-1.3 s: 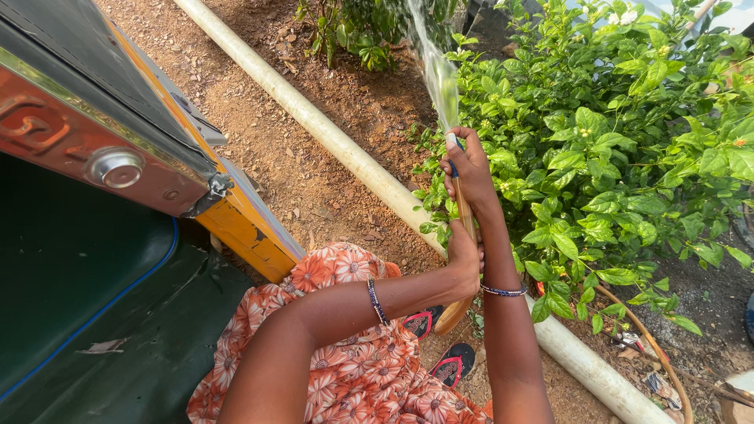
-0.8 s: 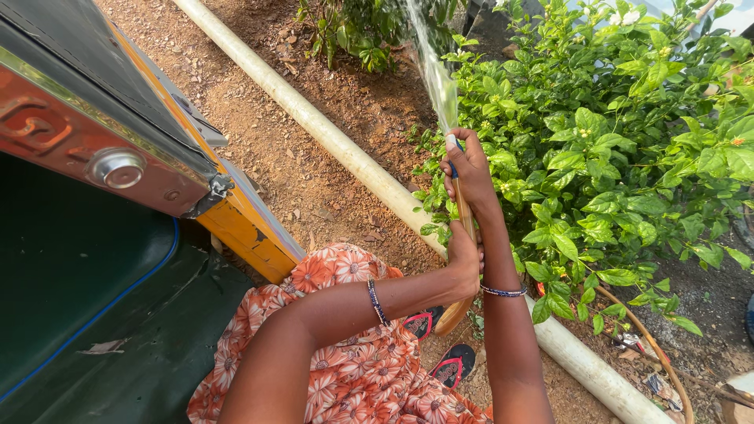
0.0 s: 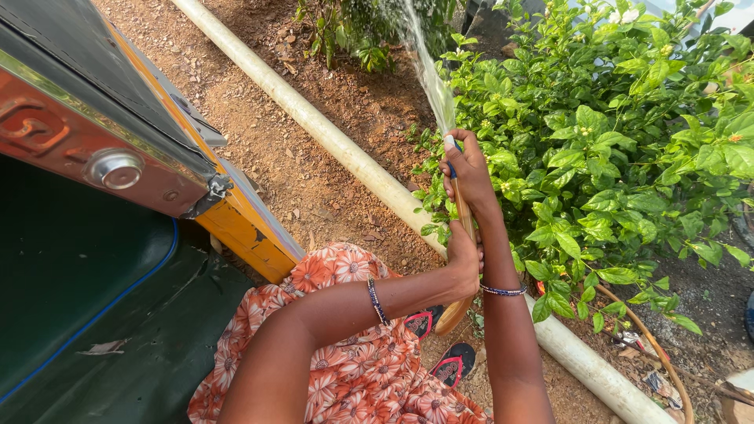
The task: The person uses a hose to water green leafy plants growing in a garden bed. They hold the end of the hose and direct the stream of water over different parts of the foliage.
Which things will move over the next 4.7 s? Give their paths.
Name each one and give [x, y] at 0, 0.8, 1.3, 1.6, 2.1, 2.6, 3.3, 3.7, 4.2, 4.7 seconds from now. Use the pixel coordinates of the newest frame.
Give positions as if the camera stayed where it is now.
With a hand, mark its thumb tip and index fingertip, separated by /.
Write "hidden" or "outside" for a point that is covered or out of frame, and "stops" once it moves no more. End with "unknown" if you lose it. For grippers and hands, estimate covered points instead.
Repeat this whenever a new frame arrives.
right hand: [446, 145]/[446, 138] [440, 154]/[440, 150] [438, 157]/[438, 153] [435, 158]/[436, 156] stops

